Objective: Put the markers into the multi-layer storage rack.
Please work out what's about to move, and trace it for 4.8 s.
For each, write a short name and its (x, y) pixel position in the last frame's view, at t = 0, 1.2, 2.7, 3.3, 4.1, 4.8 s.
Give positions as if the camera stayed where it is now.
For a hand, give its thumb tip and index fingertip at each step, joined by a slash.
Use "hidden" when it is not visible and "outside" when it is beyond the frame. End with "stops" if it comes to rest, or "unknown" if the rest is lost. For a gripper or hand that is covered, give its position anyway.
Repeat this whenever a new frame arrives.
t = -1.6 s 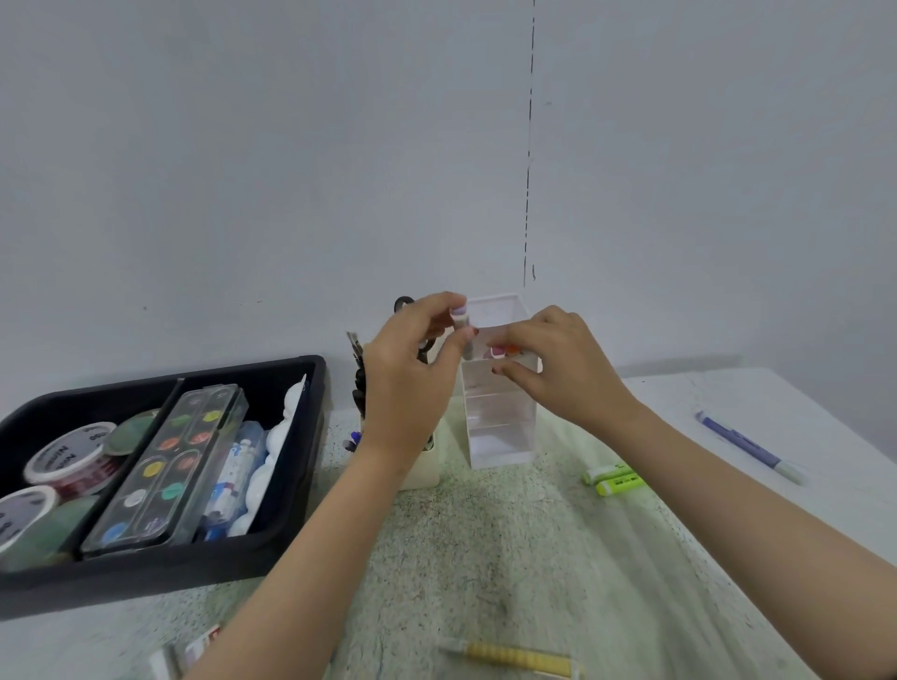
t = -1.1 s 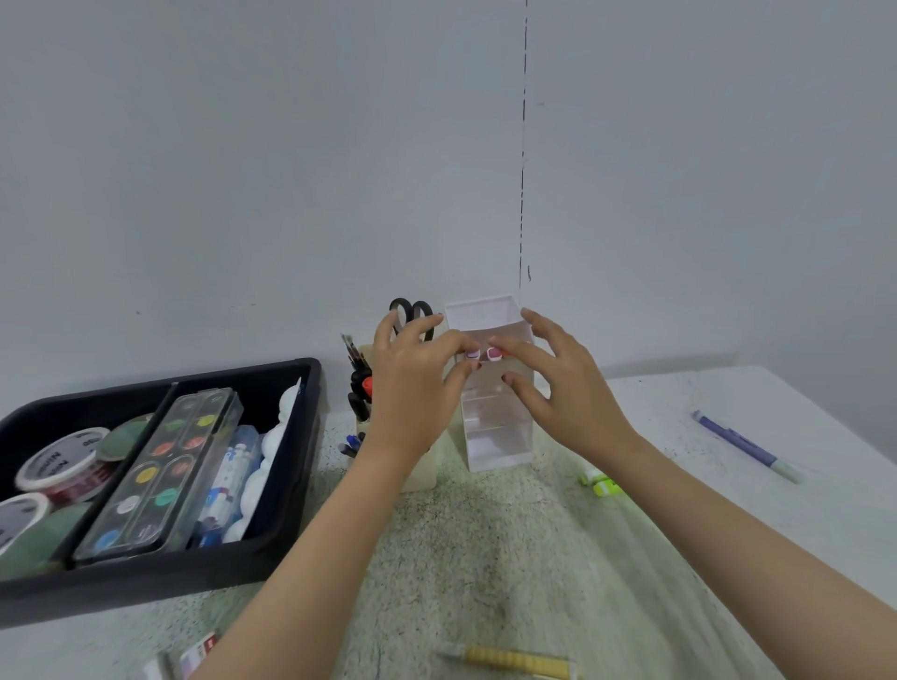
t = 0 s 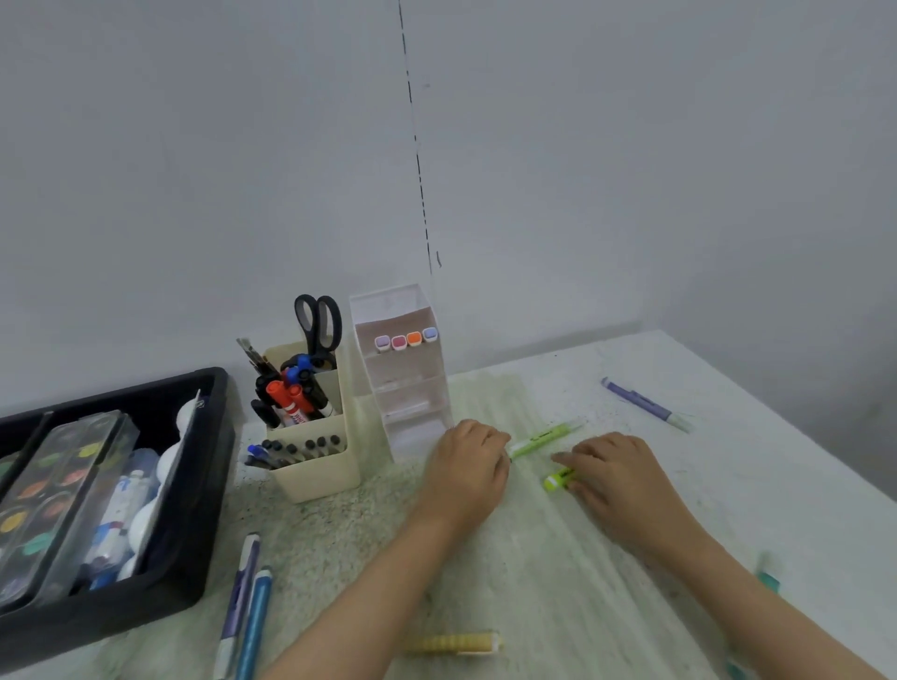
light green marker: (544, 439) (374, 366) (416, 377) hidden hidden (418, 376)
neon lime marker: (559, 480) (448, 355) (431, 373) hidden hidden (432, 372)
left hand: (506, 454)/(506, 437) (367, 365)/(355, 343) (398, 397)/(403, 369) (359, 374)/(346, 330) (357, 372)/(344, 329) (374, 386)/(356, 331)
right hand: (574, 499)/(561, 474) (448, 351)/(445, 335) (439, 374)/(424, 363) (384, 333)/(378, 329) (392, 346)/(387, 344) (498, 385)/(484, 350)

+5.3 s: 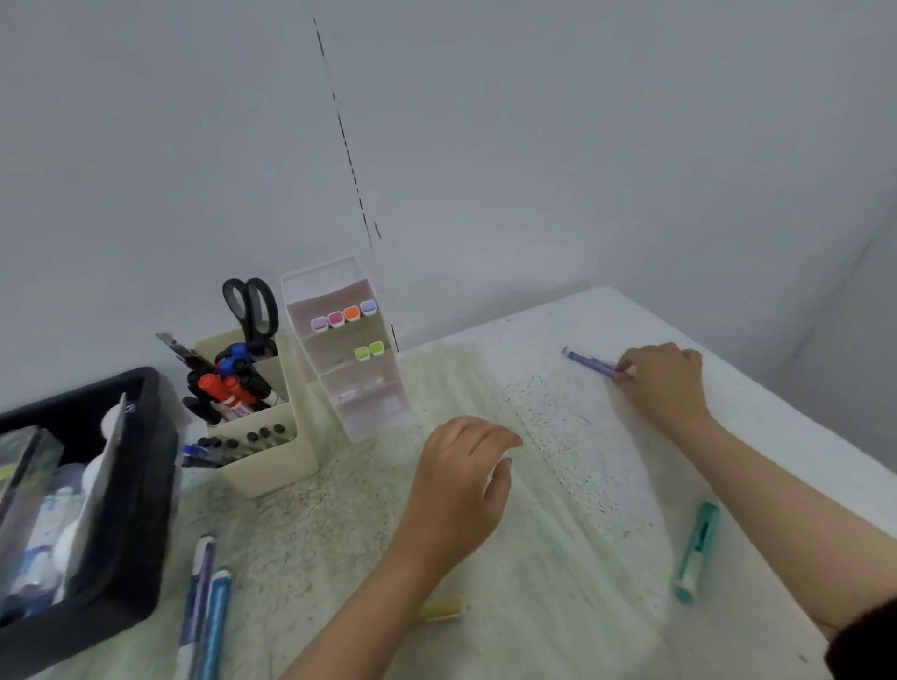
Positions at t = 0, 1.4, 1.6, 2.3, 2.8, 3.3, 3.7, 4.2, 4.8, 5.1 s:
purple marker: (597, 366) (496, 358) (419, 343) (349, 365) stops
teal green marker: (697, 552) (408, 405) (335, 367) (308, 371) (322, 370) (333, 365) stops
yellow marker: (440, 611) (440, 611) (440, 611) (440, 611) (440, 611) (440, 611) (440, 611) (396, 621) (392, 501) (422, 421)
dark violet marker: (195, 606) (195, 606) (195, 606) (195, 606) (195, 606) (195, 606) (195, 606) (199, 584) (203, 566) (211, 566)
left hand: (502, 462)/(516, 443) (405, 398)/(395, 368) (336, 362)/(319, 326) (321, 377)/(316, 352) (326, 377)/(326, 362) (326, 369)/(330, 358) (337, 378)/(344, 341) (232, 572)/(232, 538) (214, 551)/(212, 547) (225, 543)/(223, 540)
right hand: (623, 366)/(624, 372) (492, 340)/(504, 309) (430, 322)/(448, 311) (356, 373)/(352, 359) (376, 362)/(363, 335) (390, 374)/(375, 325) (390, 392)/(381, 321) (404, 635)/(417, 585) (388, 489)/(402, 497) (385, 422)/(413, 425)

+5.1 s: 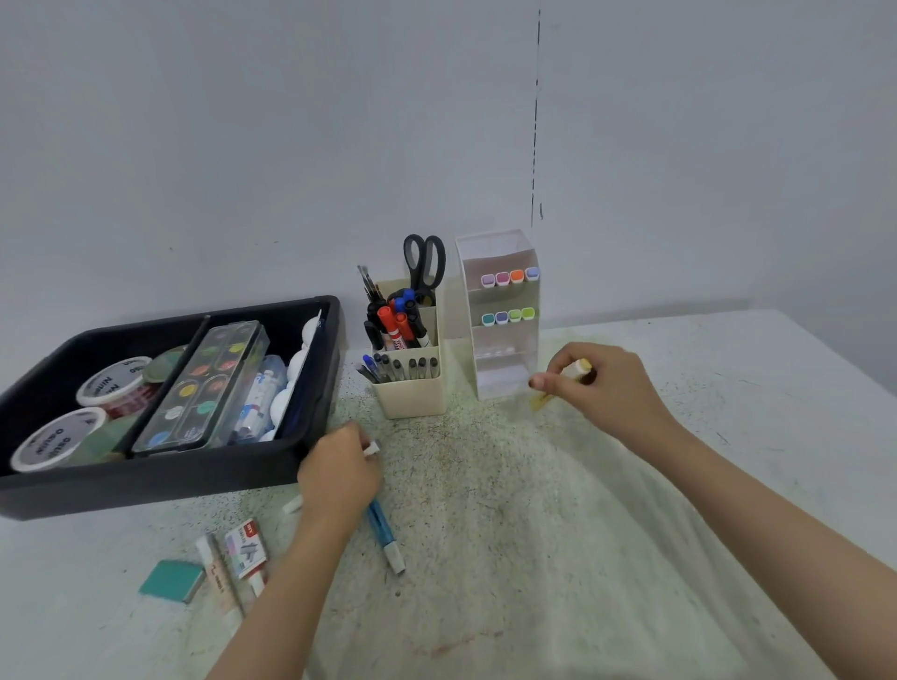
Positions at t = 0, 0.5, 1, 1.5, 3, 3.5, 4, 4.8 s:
yellow marker: (559, 384) (551, 330) (532, 347) stops
dark violet marker: (367, 451) (444, 379) (504, 331) (510, 346) (517, 349) stops
blue marker: (384, 534) (384, 534) (384, 534) (384, 534) (384, 534) (384, 534) (360, 500) (508, 369)
coral red marker: (258, 585) (258, 585) (258, 585) (258, 585) (258, 585) (258, 585) (266, 585) (416, 408)
left hand: (372, 443)/(369, 440) (446, 366)/(440, 354) (501, 346)/(507, 321) (507, 355)/(514, 338) (484, 398)/(488, 361) (305, 552)/(307, 527) (269, 565)/(247, 551) (424, 414)/(418, 393)
right hand: (529, 375)/(551, 385) (544, 337)/(546, 329) (523, 349)/(530, 339) (530, 348)/(520, 337) (541, 357)/(529, 337) (380, 510)/(388, 491) (376, 489)/(379, 487) (507, 349)/(514, 337)

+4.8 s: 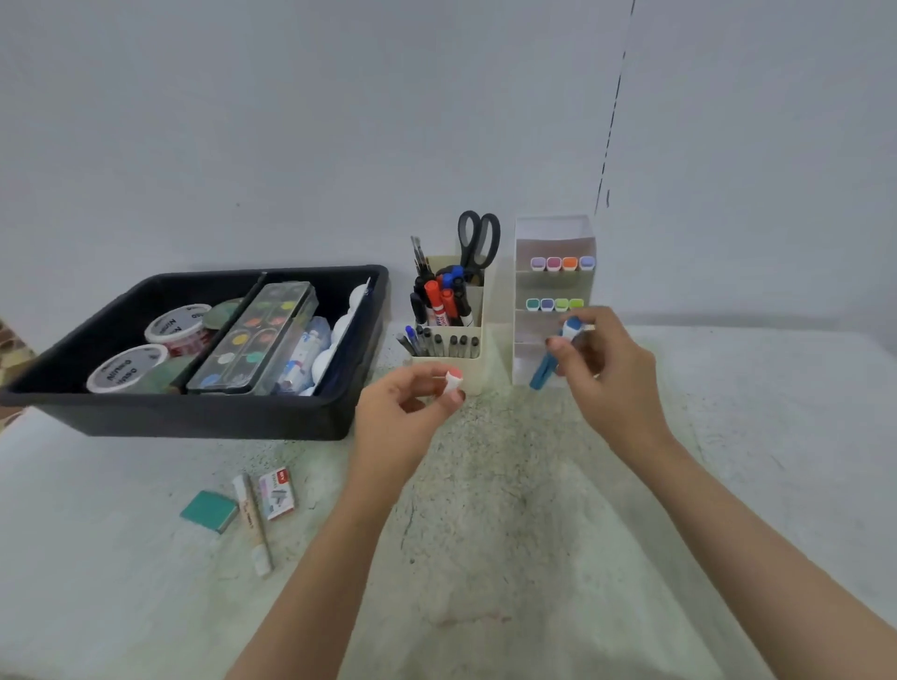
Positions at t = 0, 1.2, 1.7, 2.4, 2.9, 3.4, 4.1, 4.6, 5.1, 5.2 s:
coral red marker: (453, 383) (533, 334) stops
pale peach marker: (252, 523) (252, 523) (252, 523) (252, 523) (340, 467) (440, 403) (570, 377) (552, 311) (532, 329) (532, 329)
left hand: (459, 391)/(456, 370) (531, 340)/(539, 332) (532, 340)/(538, 338) (399, 446)/(405, 427) (245, 489)/(233, 502) (449, 404)/(438, 372) (538, 403)/(535, 371) (524, 371)/(510, 339) (514, 353)/(522, 356) (514, 358)/(520, 347)
right hand: (553, 337)/(562, 324) (553, 344)/(545, 331) (554, 340)/(544, 331) (565, 364)/(553, 333) (559, 367)/(553, 332) (552, 380)/(538, 355) (574, 361)/(567, 345) (569, 313)/(563, 298) (543, 331)/(539, 322) (542, 331)/(538, 324)

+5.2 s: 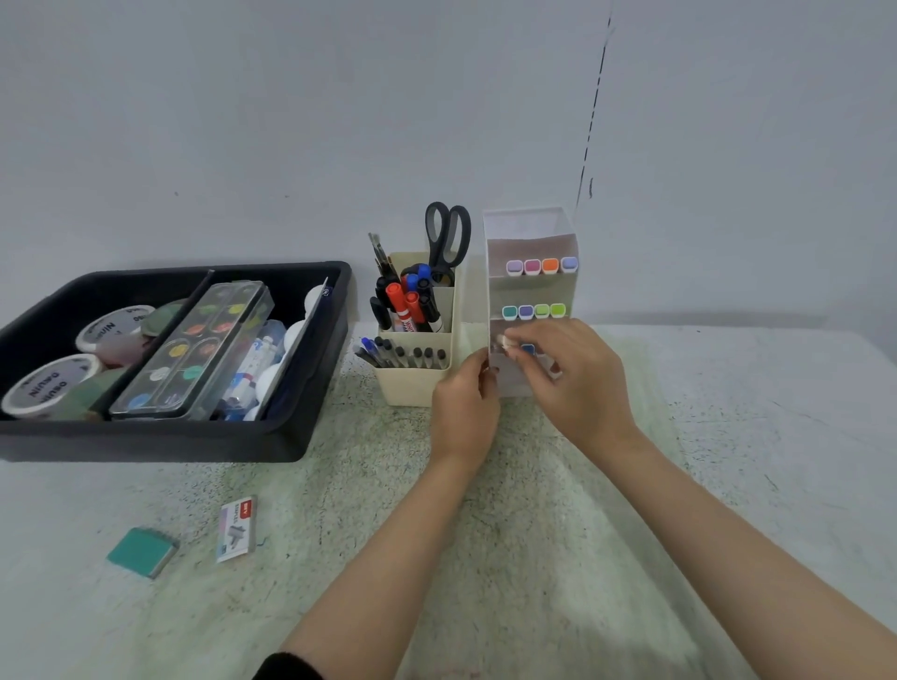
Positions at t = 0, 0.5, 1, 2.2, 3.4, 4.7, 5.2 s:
small teal box: (143, 552) (143, 552) (143, 552) (143, 552) (146, 562) (489, 414) (480, 429)
small white box with red logo: (235, 529) (235, 529) hidden hidden (230, 536) (525, 382) (511, 402)
left hand: (488, 368)/(494, 355) (471, 310)/(472, 258) (492, 297)/(494, 228) (486, 297)/(491, 229) (166, 566)/(162, 532) (495, 426)/(502, 389) (486, 443)/(493, 405)
right hand: (516, 343)/(512, 335) (505, 354)/(505, 349) (504, 353)/(502, 348) (527, 378)/(510, 344) (230, 558)/(223, 504) (539, 410)/(528, 390) (534, 424)/(532, 409)

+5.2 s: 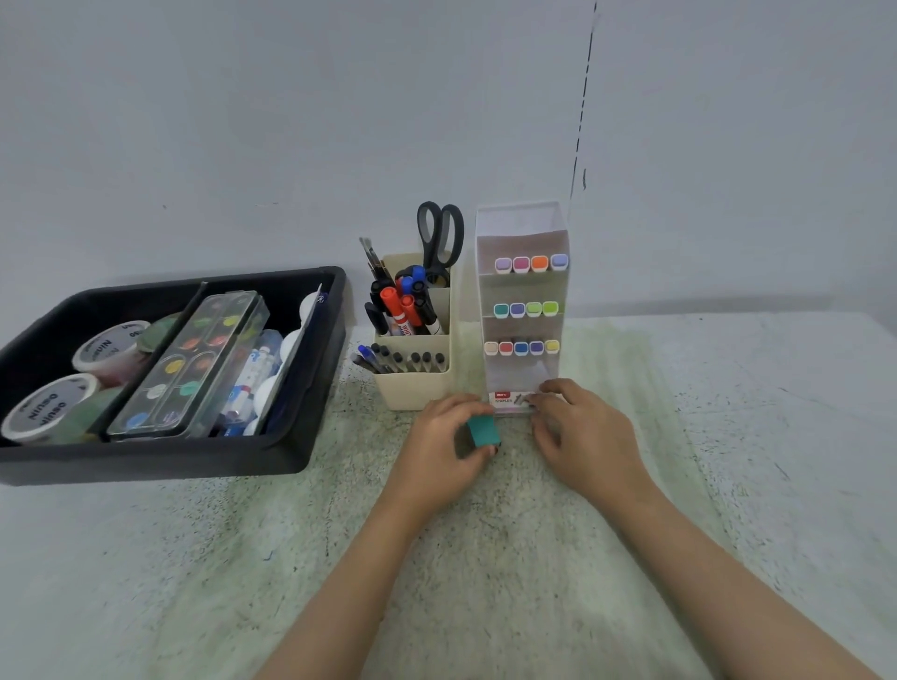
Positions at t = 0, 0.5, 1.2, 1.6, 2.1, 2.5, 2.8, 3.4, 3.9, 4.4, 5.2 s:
small teal box: (484, 430) (475, 438) (478, 425) (478, 428) (508, 381) (503, 377) (502, 374) stops
small white box with red logo: (513, 401) (511, 411) (535, 378) (539, 382) (540, 385) (542, 376) (532, 370) stops
left hand: (490, 445)/(495, 406) (493, 452)/(484, 415) (476, 426)/(482, 417) (486, 437)/(470, 403) (510, 400)/(505, 383) (501, 398)/(500, 373) (501, 421)/(499, 401) (499, 420)/(495, 374) (498, 416)/(494, 368) (467, 415)/(470, 405) (374, 366)/(364, 334)
right hand: (538, 423)/(535, 407) (520, 439)/(523, 409) (539, 395)/(550, 386) (540, 401)/(544, 389) (537, 417)/(541, 387) (549, 396)/(556, 391) (547, 404)/(542, 394) (541, 412)/(538, 386) (532, 412)/(536, 376) (565, 371)/(567, 347) (559, 325)/(577, 284)

